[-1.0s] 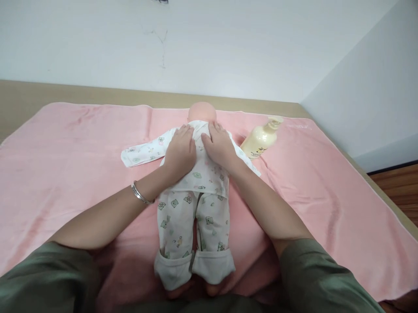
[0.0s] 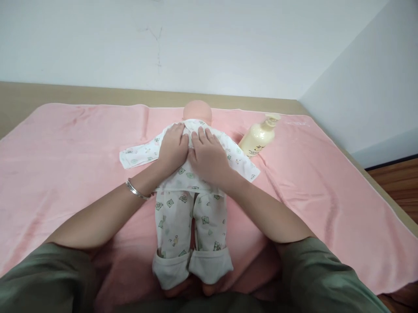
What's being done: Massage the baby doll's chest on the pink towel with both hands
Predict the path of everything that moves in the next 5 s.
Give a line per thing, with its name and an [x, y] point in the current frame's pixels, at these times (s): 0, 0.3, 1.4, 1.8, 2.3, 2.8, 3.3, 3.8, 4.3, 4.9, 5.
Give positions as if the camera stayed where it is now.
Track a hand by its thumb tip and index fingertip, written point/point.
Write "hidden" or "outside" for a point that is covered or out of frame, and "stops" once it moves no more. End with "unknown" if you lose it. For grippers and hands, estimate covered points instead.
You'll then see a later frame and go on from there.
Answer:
left hand: [186, 135]/[190, 127] [195, 141]/[195, 130] [190, 139]/[192, 125] [191, 140]/[191, 126] [187, 133]/[189, 127] [187, 132]/[189, 126] [189, 136]/[192, 127] [189, 136]/[193, 129] [188, 133]/[189, 124] [186, 132]/[191, 126] [189, 136]/[192, 126]
right hand: [192, 145]/[193, 131] [201, 135]/[202, 125] [197, 143]/[197, 125] [201, 137]/[202, 122] [196, 146]/[201, 129] [195, 147]/[199, 130] [196, 145]/[201, 129] [196, 143]/[203, 128] [197, 138]/[204, 123] [194, 149]/[195, 130] [197, 147]/[196, 129]

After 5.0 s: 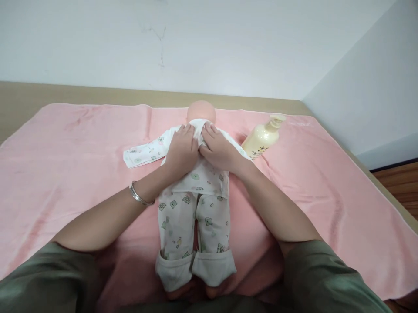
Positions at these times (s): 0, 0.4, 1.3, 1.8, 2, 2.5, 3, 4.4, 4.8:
right hand: [199, 148]/[198, 129] [195, 151]/[197, 131] [202, 138]/[210, 124] [204, 135]/[208, 125] [199, 144]/[206, 127] [196, 142]/[194, 126] [199, 139]/[195, 123] [200, 141]/[193, 130] [200, 141]/[194, 130]

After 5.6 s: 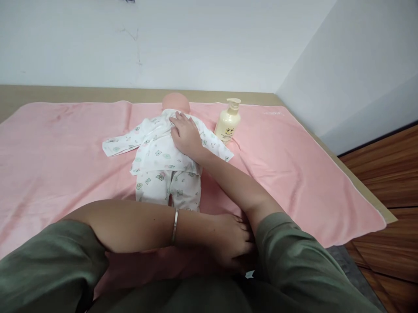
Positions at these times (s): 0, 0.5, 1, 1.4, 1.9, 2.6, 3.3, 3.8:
left hand: [247, 272]/[250, 251] [251, 255]/[241, 247] [248, 284]/[256, 255] [244, 291]/[255, 251] [262, 265]/[258, 249] [266, 263]/[270, 237] [252, 208]/[259, 199] [197, 62]/[207, 55]

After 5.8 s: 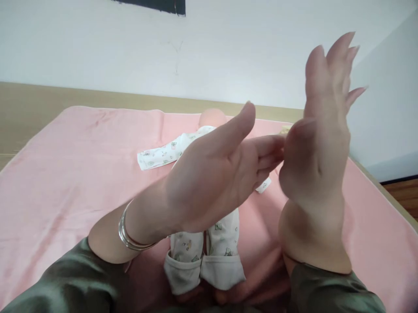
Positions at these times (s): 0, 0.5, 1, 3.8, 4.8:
right hand: [305, 114]/[303, 49] [146, 254]/[162, 132] [143, 247]/[145, 152] [133, 275]/[129, 203] [205, 146]/[199, 135]

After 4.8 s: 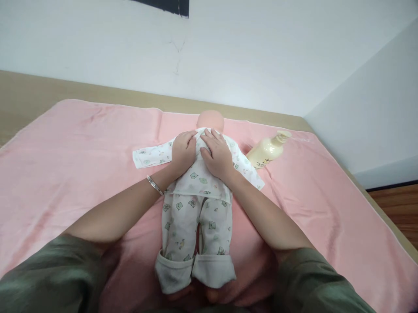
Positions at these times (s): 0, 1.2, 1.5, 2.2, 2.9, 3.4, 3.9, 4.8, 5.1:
left hand: [193, 138]/[199, 135] [193, 138]/[198, 134] [192, 139]/[198, 135] [192, 138]/[198, 135] [191, 138]/[196, 134] [193, 139]/[200, 137] [209, 157]/[214, 141] [200, 143]/[201, 133] [206, 148]/[203, 137]
right hand: [202, 147]/[197, 135] [199, 152]/[194, 138] [203, 154]/[209, 136] [193, 168]/[194, 147] [194, 165]/[191, 145] [194, 167]/[196, 144] [213, 142]/[215, 131] [206, 153]/[208, 139] [213, 143]/[216, 134]

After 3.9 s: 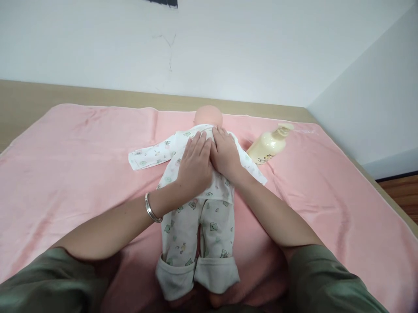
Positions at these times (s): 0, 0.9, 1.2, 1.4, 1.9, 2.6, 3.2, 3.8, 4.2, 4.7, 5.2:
left hand: [207, 156]/[212, 139] [197, 141]/[198, 130] [203, 146]/[201, 134] [197, 138]/[193, 127] [198, 139]/[194, 129] [196, 136]/[199, 131] [195, 138]/[197, 129] [193, 139]/[199, 130] [203, 148]/[203, 135] [206, 152]/[202, 136] [196, 140]/[200, 132]
right hand: [211, 139]/[213, 127] [203, 151]/[205, 137] [211, 140]/[214, 131] [206, 150]/[208, 138] [209, 143]/[213, 129] [197, 163]/[197, 141] [200, 154]/[202, 136] [204, 152]/[206, 137] [209, 145]/[214, 132] [214, 139]/[215, 131] [205, 151]/[205, 138]

